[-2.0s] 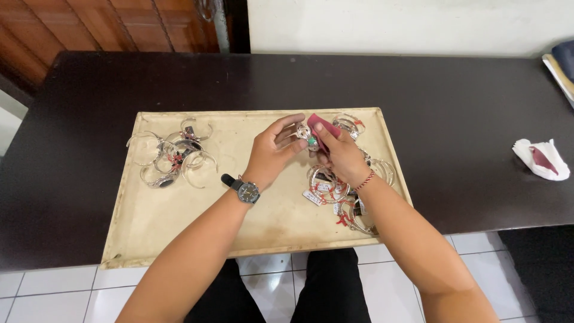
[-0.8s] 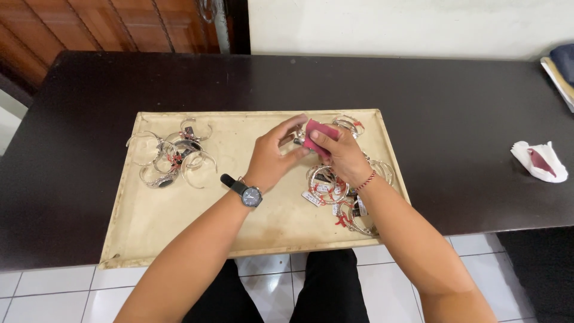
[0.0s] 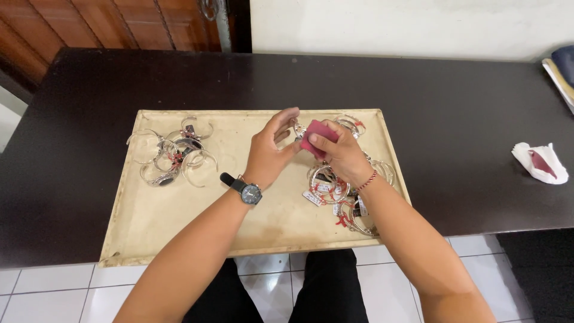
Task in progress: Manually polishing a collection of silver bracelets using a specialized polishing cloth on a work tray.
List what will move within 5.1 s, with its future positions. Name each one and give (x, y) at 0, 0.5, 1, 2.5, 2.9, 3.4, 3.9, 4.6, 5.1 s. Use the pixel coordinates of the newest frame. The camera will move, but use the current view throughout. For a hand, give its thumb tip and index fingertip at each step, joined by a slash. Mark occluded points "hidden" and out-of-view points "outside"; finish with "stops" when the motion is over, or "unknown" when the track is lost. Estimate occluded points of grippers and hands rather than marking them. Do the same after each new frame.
silver cuff bracelet with green stone: (300, 132) (300, 133) (299, 134) (298, 144) (296, 146) (299, 143) (297, 148) stops
left hand: (307, 143)/(296, 109) (310, 145)/(298, 112) (308, 143)/(298, 116) (287, 131)/(295, 127) (290, 133)/(296, 130) (288, 129)/(295, 129) (294, 132)/(296, 135) (301, 136)/(304, 138) (302, 139)/(307, 137)

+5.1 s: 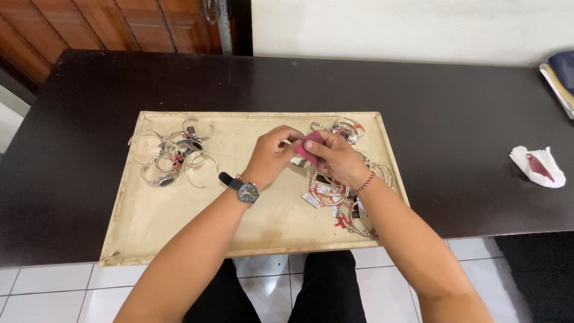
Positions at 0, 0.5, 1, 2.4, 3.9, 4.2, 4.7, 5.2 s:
silver cuff bracelet with green stone: (297, 152) (294, 147) (294, 147) (298, 142) (305, 146) (298, 140) stops
left hand: (302, 140)/(306, 138) (297, 134)/(302, 133) (293, 131)/(299, 131) (296, 135)/(299, 130) (307, 139)/(308, 142) (293, 132)/(297, 137) (290, 129)/(296, 139) (290, 130)/(295, 142)
right hand: (305, 143)/(307, 147) (305, 144)/(306, 144) (305, 142)/(304, 145) (307, 138)/(306, 142) (312, 133)/(312, 141) (305, 142)/(308, 140) (302, 145)/(305, 137) (307, 139)/(308, 135)

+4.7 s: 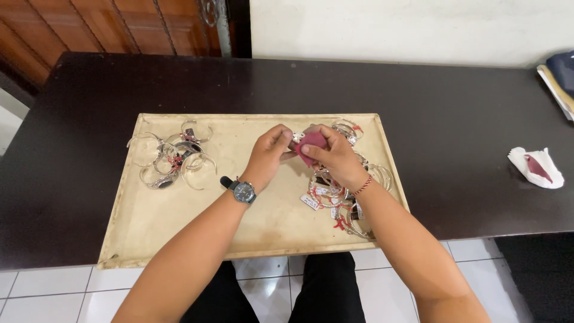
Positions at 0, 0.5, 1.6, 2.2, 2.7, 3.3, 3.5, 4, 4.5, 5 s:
left hand: (289, 131)/(295, 141) (289, 131)/(294, 144) (284, 130)/(291, 144) (290, 129)/(297, 143) (284, 128)/(296, 136) (288, 133)/(299, 138) (295, 136)/(303, 142) (292, 135)/(298, 140) (293, 129)/(293, 124) (291, 130)/(297, 119)
right hand: (301, 147)/(304, 138) (305, 140)/(307, 137) (304, 142)/(304, 131) (303, 146)/(303, 132) (300, 146)/(303, 145) (304, 142)/(305, 147) stops

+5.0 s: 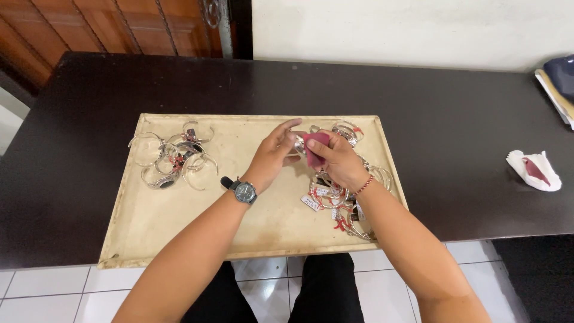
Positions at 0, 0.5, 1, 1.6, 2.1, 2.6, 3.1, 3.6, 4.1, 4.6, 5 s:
pink polishing cloth: (316, 147) (317, 141) (314, 134) (315, 142) (309, 149) (307, 153) (305, 154) (306, 151) (309, 147) stops
silver cuff bracelet with green stone: (300, 144) (298, 142) (307, 151) (297, 145) (292, 146) (291, 147) (290, 149) (288, 146) (293, 142) stops
left hand: (293, 131)/(299, 121) (289, 127)/(299, 121) (307, 142)/(310, 131) (291, 129)/(295, 125) (289, 126)/(297, 127) (287, 124)/(296, 129) (289, 127)/(295, 131) (283, 127)/(294, 135) (288, 128)/(297, 128) (290, 130)/(300, 128) (284, 128)/(297, 126)
right hand: (307, 141)/(310, 144) (308, 140)/(310, 141) (313, 138)/(313, 146) (310, 145)/(310, 142) (302, 152)/(303, 144) (300, 155)/(301, 148) (299, 155)/(300, 151) (299, 153)/(300, 152) (302, 149)/(303, 146) stops

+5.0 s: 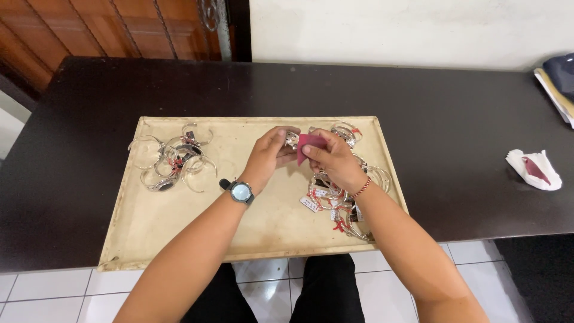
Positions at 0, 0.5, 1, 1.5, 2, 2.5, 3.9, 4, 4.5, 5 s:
pink polishing cloth: (309, 146) (308, 150) (308, 149) (313, 145) (316, 142) stops
silver cuff bracelet with green stone: (292, 141) (294, 144) (293, 145) (298, 140) (300, 143) (306, 151) (300, 155) (301, 154) (309, 157) (304, 153)
left hand: (281, 130)/(295, 128) (289, 132)/(301, 136) (289, 132)/(303, 136) (303, 142)/(305, 124) (309, 149)/(302, 124) (317, 161)/(307, 130) (316, 167)/(313, 124) (315, 164)/(313, 121) (318, 168)/(315, 123) (318, 167)/(305, 115)
right hand: (302, 148)/(305, 146) (302, 151)/(304, 151) (301, 153)/(303, 152) (305, 143)/(306, 149) (309, 140)/(311, 146) (312, 135)/(312, 142) (313, 137)/(314, 140) stops

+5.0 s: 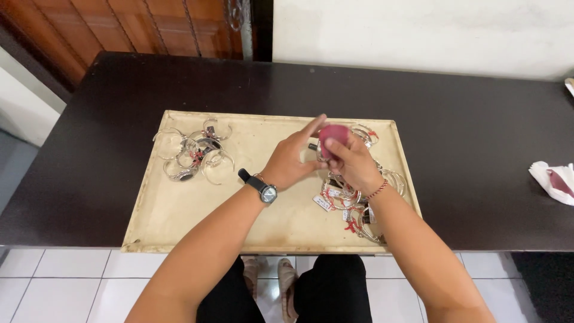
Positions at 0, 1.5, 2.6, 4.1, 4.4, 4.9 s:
pink polishing cloth: (334, 140) (388, 129) (411, 191) (322, 142) (327, 137) (314, 131)
silver cuff bracelet with green stone: (319, 152) (273, 170) (208, 191) stops
silver bangle with black tag: hidden (337, 201) (342, 188) (303, 146) (314, 150) (307, 144)
left hand: (332, 166)/(322, 114) (273, 185)/(278, 149) (330, 204)/(329, 201) (298, 132)/(309, 142) (312, 124)/(311, 138) (304, 120)/(301, 136)
right hand: (327, 140)/(327, 138) (381, 125)/(378, 133) (408, 193)/(407, 197) (317, 136)/(319, 134) (315, 131)/(319, 139) (321, 133)/(319, 133)

